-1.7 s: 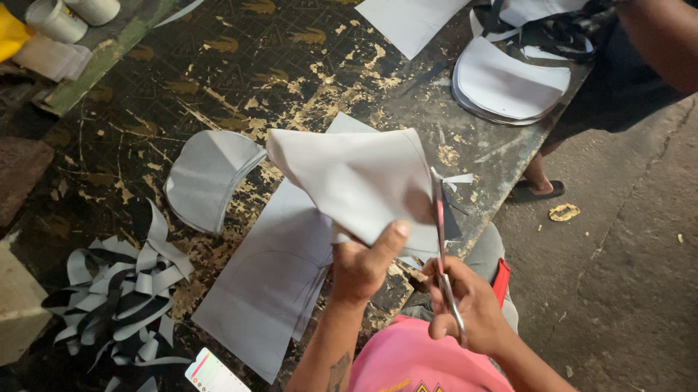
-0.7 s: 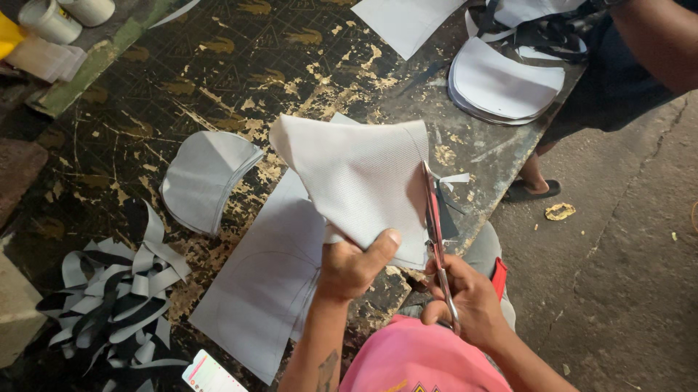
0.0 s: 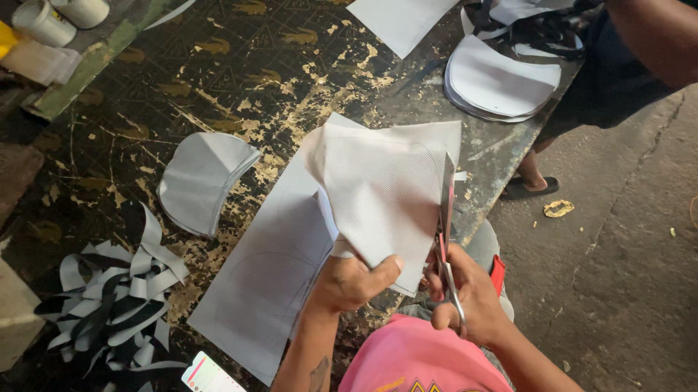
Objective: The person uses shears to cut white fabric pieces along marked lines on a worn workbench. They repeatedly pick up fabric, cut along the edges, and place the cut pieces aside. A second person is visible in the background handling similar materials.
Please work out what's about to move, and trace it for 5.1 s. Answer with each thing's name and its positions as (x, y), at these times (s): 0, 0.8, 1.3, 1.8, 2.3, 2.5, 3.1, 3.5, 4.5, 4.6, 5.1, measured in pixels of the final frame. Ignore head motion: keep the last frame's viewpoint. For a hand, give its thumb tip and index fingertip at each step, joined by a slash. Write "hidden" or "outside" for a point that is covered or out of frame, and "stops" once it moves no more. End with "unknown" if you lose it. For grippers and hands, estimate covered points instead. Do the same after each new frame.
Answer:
metal shears: (445, 246) (441, 247) (439, 258) (446, 257) (450, 264) (449, 263) (441, 262) (436, 260) (438, 260) (437, 260) (431, 259)
white marked fabric piece: (382, 198) (364, 201) (370, 197) (364, 187) (371, 192) (370, 193) (355, 180) (342, 176) (354, 205) (352, 207) (338, 212)
left hand: (396, 261)/(387, 219) (334, 251)/(330, 189) (332, 228)/(331, 177) (362, 234)/(352, 192) (381, 249)/(353, 191) (377, 249)/(353, 194) (345, 239)/(330, 188) (332, 230)/(319, 175) (343, 259)/(338, 189) (341, 260)/(335, 189) (325, 261)/(321, 190)
right hand: (436, 321)/(427, 265) (417, 320)/(427, 276) (423, 327)/(429, 281) (441, 333)/(428, 278) (434, 336)/(424, 262) (439, 334)/(426, 269) (442, 337)/(422, 276) (428, 334)/(422, 280) (435, 340)/(421, 274) (434, 337)/(422, 276) (417, 336)/(421, 283)

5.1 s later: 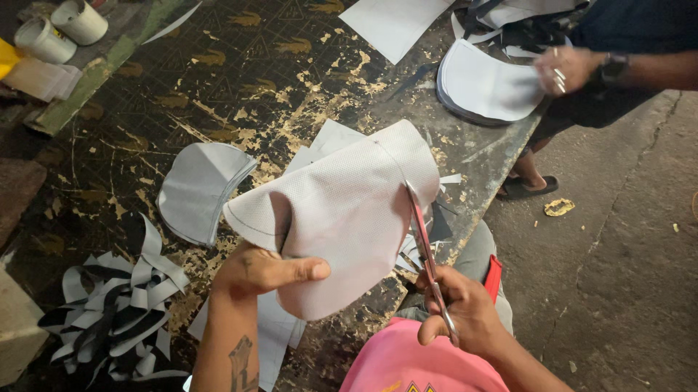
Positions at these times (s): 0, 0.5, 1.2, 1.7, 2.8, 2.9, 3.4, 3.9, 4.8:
metal shears: (429, 261) (432, 267) (431, 275) (436, 269) (432, 274) (430, 273) (424, 271) (421, 277) (424, 285)
white marked fabric piece: (333, 218) (352, 232) (343, 227) (319, 210) (337, 204) (337, 203) (329, 206) (321, 215) (357, 232)
left hand: (320, 266)/(316, 197) (334, 287)/(340, 217) (300, 237)/(309, 202) (300, 240)/(307, 229) (295, 237)/(308, 194) (292, 239)/(305, 192) (281, 241)/(289, 179) (267, 250)/(281, 184) (322, 239)/(331, 206)
right hand: (417, 339)/(419, 286) (441, 348)/(416, 280) (448, 358)/(430, 292) (441, 348)/(429, 286) (442, 357)/(418, 284) (436, 354)/(418, 283) (425, 344)/(417, 286) (432, 346)/(421, 293) (432, 367)/(417, 300)

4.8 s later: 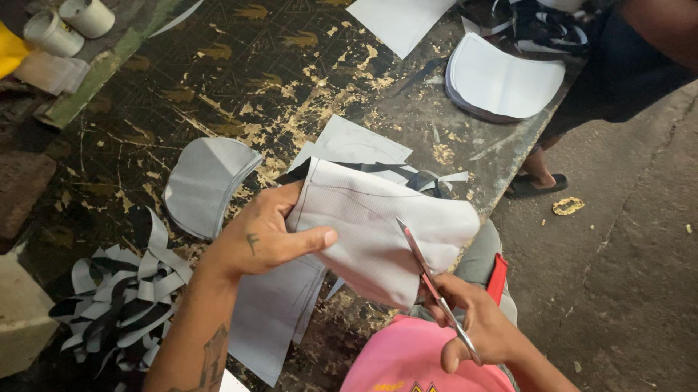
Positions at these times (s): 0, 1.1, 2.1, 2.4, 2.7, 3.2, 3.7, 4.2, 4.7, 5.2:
metal shears: (432, 284) (425, 288) (423, 290) (420, 288) (414, 280) (434, 263) (422, 280) (421, 281) (423, 277) (425, 272)
white marked fabric piece: (365, 231) (365, 245) (370, 276) (379, 298) (374, 300) (299, 187) (314, 242) (325, 224) stops
left hand: (330, 238)/(339, 203) (330, 256)/(354, 211) (344, 277)/(376, 236) (354, 291)/(387, 253) (352, 292)/(393, 247) (257, 226)/(244, 221) (327, 269)/(327, 260) (369, 236)/(367, 231) (374, 236)/(367, 225) (376, 232)/(373, 221)
right hand: (438, 368)/(424, 299) (435, 363)/(426, 304) (436, 364)/(427, 310) (436, 369)/(421, 304) (427, 354)/(417, 301) (435, 328)/(433, 292) (426, 336)/(425, 301) (424, 349)/(413, 292) (431, 346)/(415, 291) (431, 343)/(421, 292)

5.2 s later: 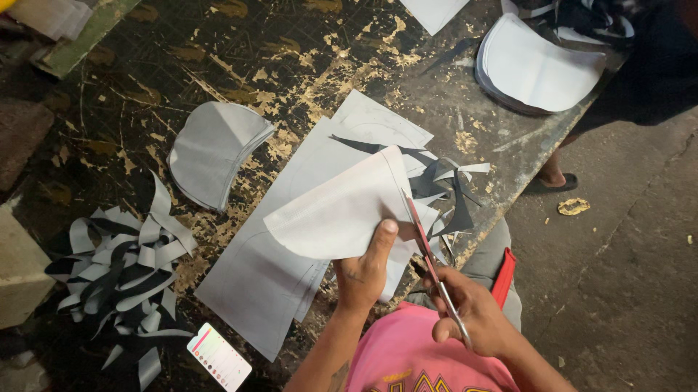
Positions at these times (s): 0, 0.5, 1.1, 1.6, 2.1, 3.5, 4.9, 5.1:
metal shears: (431, 267) (433, 269) (443, 264) (445, 265) (445, 262) (441, 250) stops
white marked fabric piece: (340, 210) (336, 210) (351, 214) (353, 219) (354, 220) (370, 233) (376, 235) (386, 240)
left hand: (389, 224)/(384, 211) (386, 225)/(381, 217) (334, 232)/(335, 214) (342, 243)/(345, 227) (344, 243)/(345, 225) (337, 254)/(337, 233) (357, 270)/(359, 245) (366, 284)/(366, 255)
right hand: (433, 339)/(423, 286) (424, 330)/(425, 286) (448, 343)/(434, 283) (439, 341)/(433, 280) (435, 329)/(436, 285) (447, 334)/(434, 276) (438, 323)/(436, 291) (456, 326)/(441, 282)

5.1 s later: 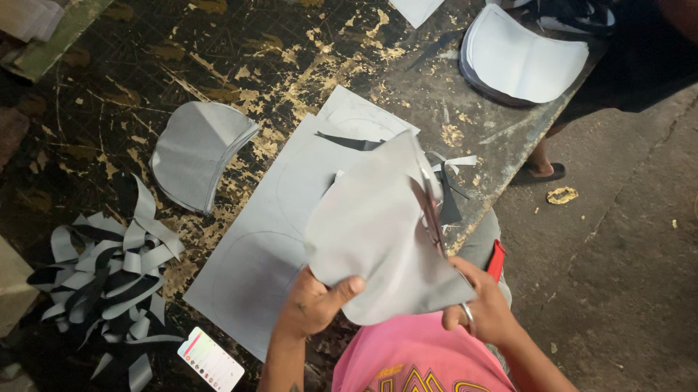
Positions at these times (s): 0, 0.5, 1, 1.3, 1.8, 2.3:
metal shears: (440, 244) (444, 245) (442, 241) (444, 240) (436, 236) (434, 223)
white marked fabric piece: (380, 234) (378, 236) (377, 237) (381, 245) (377, 249) (332, 241)
left hand: (360, 279)/(359, 249) (368, 290)/(369, 265) (368, 291)/(368, 272) (378, 303)/(375, 281) (376, 307)/(373, 288) (309, 264)/(300, 250)
right hand: (450, 317)/(435, 273) (440, 311)/(437, 270) (431, 310)/(433, 268) (437, 302)/(434, 262) (423, 294)/(424, 256) (425, 273)/(426, 253)

